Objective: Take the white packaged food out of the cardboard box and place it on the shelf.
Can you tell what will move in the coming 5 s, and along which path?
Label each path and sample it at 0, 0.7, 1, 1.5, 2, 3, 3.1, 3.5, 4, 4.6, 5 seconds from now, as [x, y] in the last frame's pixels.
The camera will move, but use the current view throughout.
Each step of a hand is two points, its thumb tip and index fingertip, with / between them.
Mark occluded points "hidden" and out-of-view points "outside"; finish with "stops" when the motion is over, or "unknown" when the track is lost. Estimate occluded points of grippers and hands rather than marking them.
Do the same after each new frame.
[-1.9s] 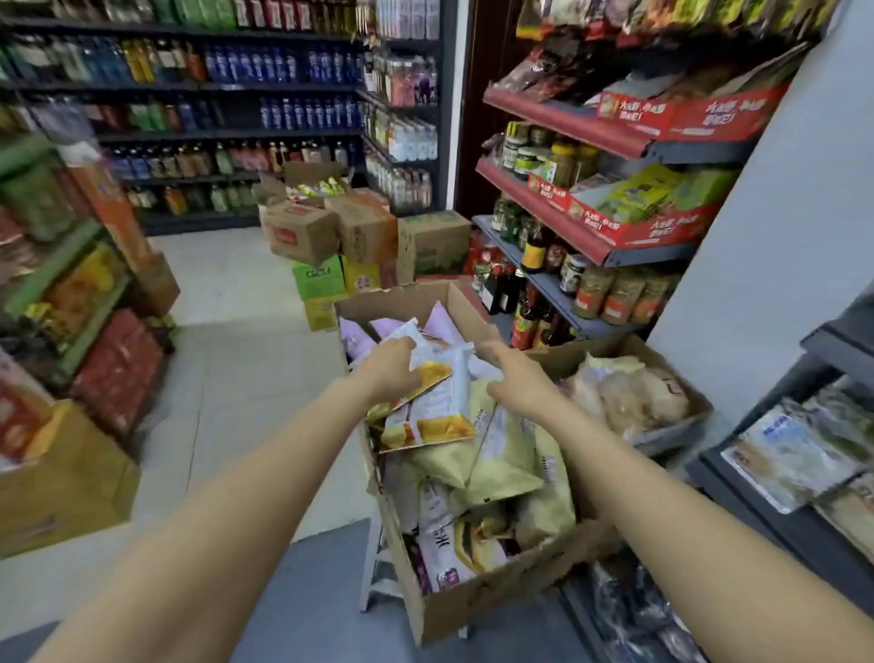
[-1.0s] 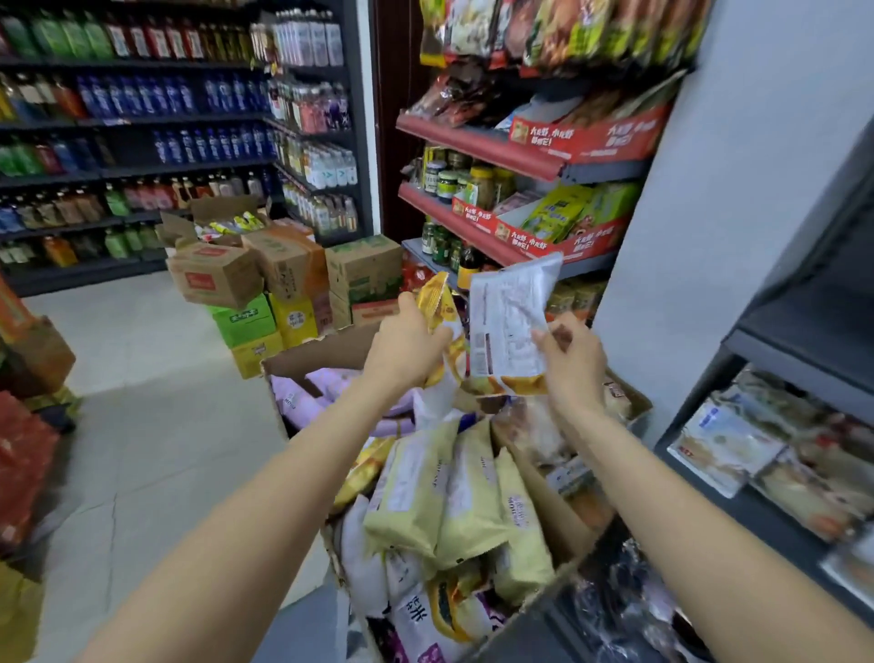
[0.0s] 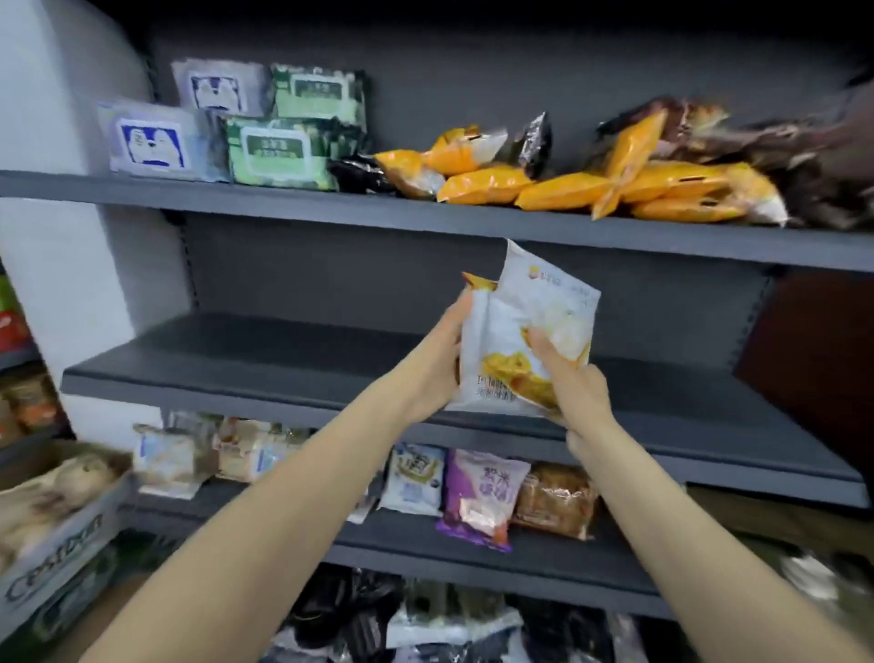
white sandwich bread packet: [544, 321] [663, 334] [708, 334] [725, 313] [693, 342] [714, 310] stops
white sandwich bread packet: [488, 355] [603, 336] [663, 333] [688, 326] [695, 328] [765, 315] [762, 321] [737, 350] stops
left hand: [478, 304]/[503, 332] [613, 337]/[596, 336] [664, 335]/[642, 328] [678, 320]/[654, 319] [685, 324]/[667, 322] [734, 334]/[696, 279] [744, 334]/[717, 289] [726, 364]/[701, 322] [641, 342]/[632, 336] [174, 444]/[170, 465] outside
right hand: [528, 323]/[537, 343] [685, 357]/[689, 355] [732, 363]/[735, 348] [745, 335]/[756, 318] [735, 360]/[736, 354] [770, 300]/[769, 271] [758, 301]/[748, 277] [747, 339]/[730, 312] [671, 337]/[654, 318] [227, 430]/[208, 426] outside

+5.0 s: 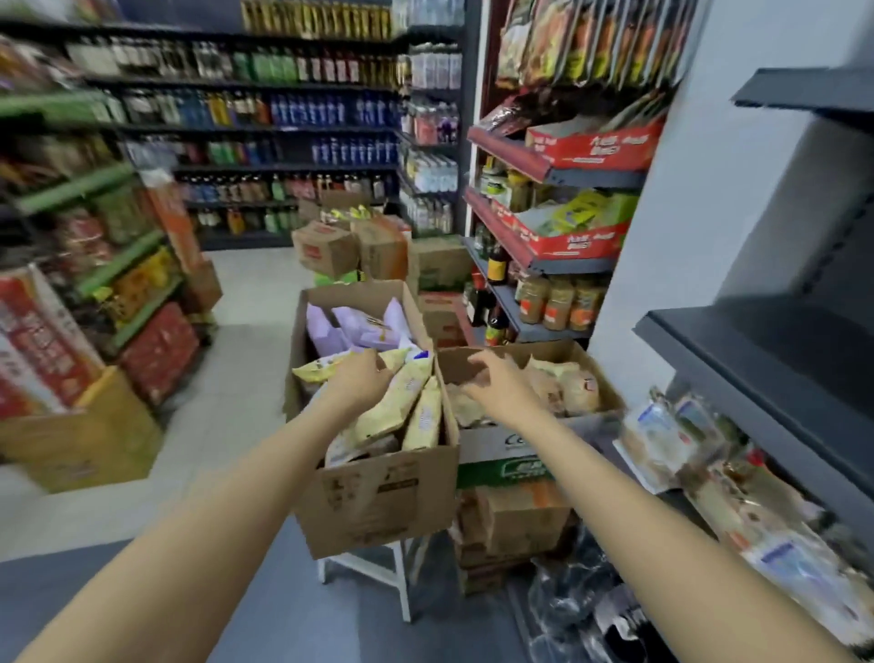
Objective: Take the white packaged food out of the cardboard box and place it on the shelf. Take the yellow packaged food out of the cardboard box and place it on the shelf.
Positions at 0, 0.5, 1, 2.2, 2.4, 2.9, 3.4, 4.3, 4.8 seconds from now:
pale yellow mousse bread packet: [396, 396] [383, 387] [397, 329] hidden hidden hidden hidden hidden hidden
pale yellow mousse bread packet: [352, 435] [359, 419] [303, 294] hidden hidden hidden hidden hidden hidden
left hand: [381, 370]/[378, 382] [377, 392]/[353, 370] [301, 304]/[299, 303] unknown
right hand: [466, 382]/[467, 356] [417, 418]/[404, 395] [409, 333]/[424, 330] unknown

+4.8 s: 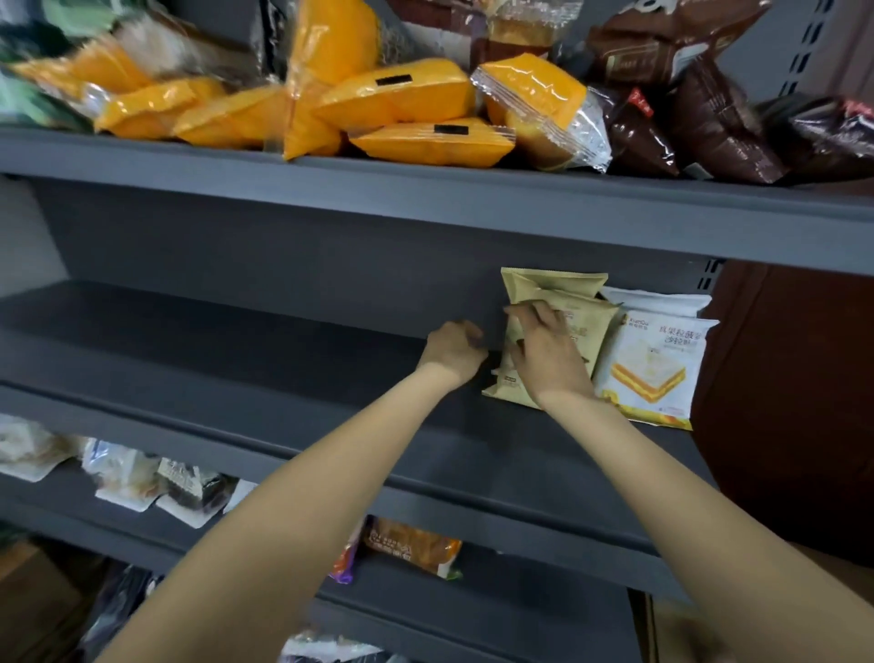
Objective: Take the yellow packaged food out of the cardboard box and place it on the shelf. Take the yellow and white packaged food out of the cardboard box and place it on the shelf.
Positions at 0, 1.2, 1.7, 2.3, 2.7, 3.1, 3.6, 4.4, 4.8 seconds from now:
pale yellow mousse bread packet: [567, 342] hidden hidden hidden hidden hidden [561, 315] stops
white sandwich bread packet: hidden outside outside outside outside outside [236, 331] [478, 369] [529, 376]
pale yellow mousse bread packet: outside outside outside outside outside outside [391, 354] [580, 372] [590, 367]
left hand: [478, 346]/[479, 338] outside outside outside outside outside [277, 316]/[256, 316] [485, 344]/[465, 302] [532, 349]/[506, 312]
right hand: [523, 342]/[507, 305] outside outside outside outside outside [360, 314]/[404, 327] [573, 350]/[621, 354] [585, 342]/[621, 347]

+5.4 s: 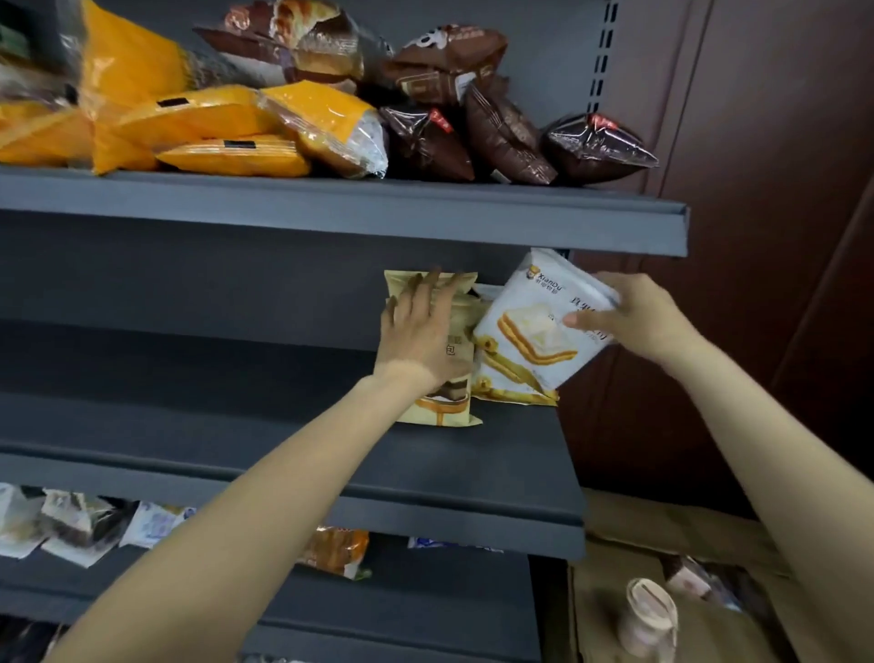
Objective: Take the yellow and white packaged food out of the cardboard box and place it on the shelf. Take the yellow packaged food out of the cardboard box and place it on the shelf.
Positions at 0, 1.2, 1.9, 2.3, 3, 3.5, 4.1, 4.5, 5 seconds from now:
white sandwich bread packet: [544, 328] [521, 349] stops
yellow Molafei packet with white edges: outside outside outside outside outside outside outside [227, 314] [306, 305]
yellow Molafei packet with white edges: outside outside outside outside outside outside outside [180, 332] [249, 302]
left hand: [476, 356]/[455, 268] [254, 353]/[261, 346] outside outside outside outside outside [202, 297]/[210, 308] [280, 283]/[259, 274]
right hand: [560, 325]/[576, 314] [298, 356]/[286, 347] outside outside outside outside outside [215, 301]/[270, 308] [316, 298]/[348, 284]

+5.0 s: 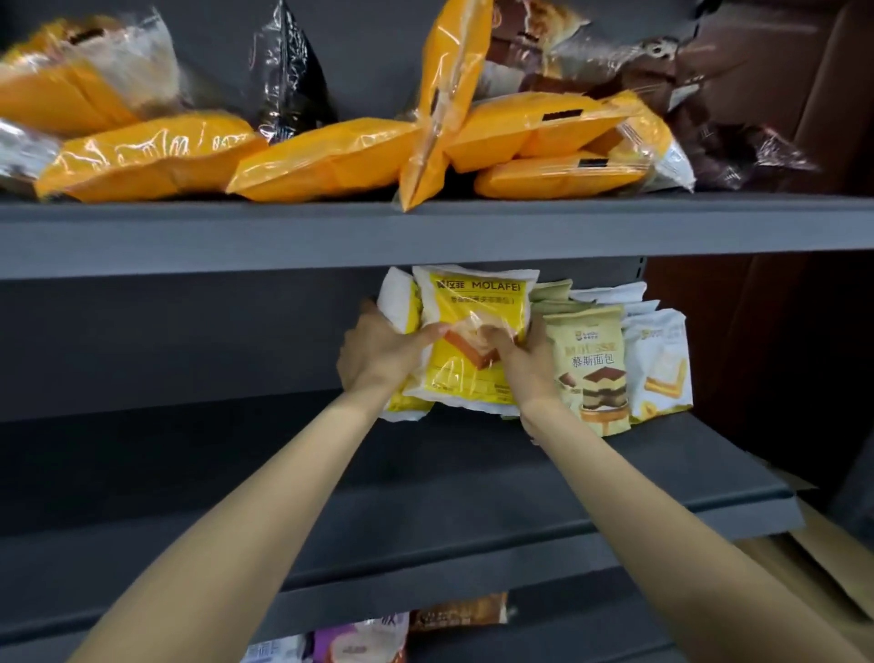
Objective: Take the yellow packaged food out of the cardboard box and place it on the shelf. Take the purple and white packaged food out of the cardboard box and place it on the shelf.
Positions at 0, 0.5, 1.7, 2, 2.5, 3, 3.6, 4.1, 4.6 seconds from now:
yellow Molafei packet with white edges: [471, 338] [583, 340] [655, 393] [646, 394] [662, 387] stops
yellow Molafei packet with white edges: [402, 344] [516, 369] [607, 344] [643, 334] stops
left hand: [453, 318]/[388, 311] [623, 325]/[540, 332] [722, 382]/[639, 341] [696, 441]/[640, 346] [597, 417]/[586, 391] outside unknown
right hand: [487, 328]/[504, 307] [635, 328]/[633, 317] [729, 397]/[753, 330] [697, 420]/[747, 341] [653, 425]/[629, 384] outside unknown

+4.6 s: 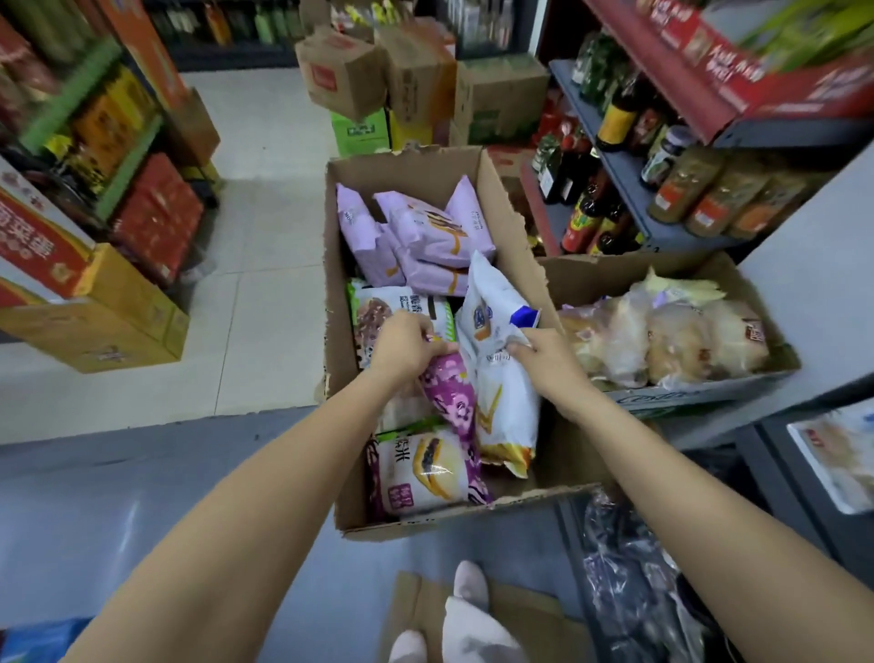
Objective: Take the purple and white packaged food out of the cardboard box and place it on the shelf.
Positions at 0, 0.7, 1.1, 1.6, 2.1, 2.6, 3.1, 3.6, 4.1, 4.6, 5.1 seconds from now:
purple and white rice bread packet: [448, 390] [707, 374] hidden hidden hidden hidden hidden hidden hidden hidden hidden
white sandwich bread packet: [505, 396] outside hidden hidden hidden hidden hidden hidden hidden hidden hidden
left hand: [455, 345]/[422, 348] [811, 206]/[821, 232] unknown
right hand: [511, 344]/[518, 362] outside unknown

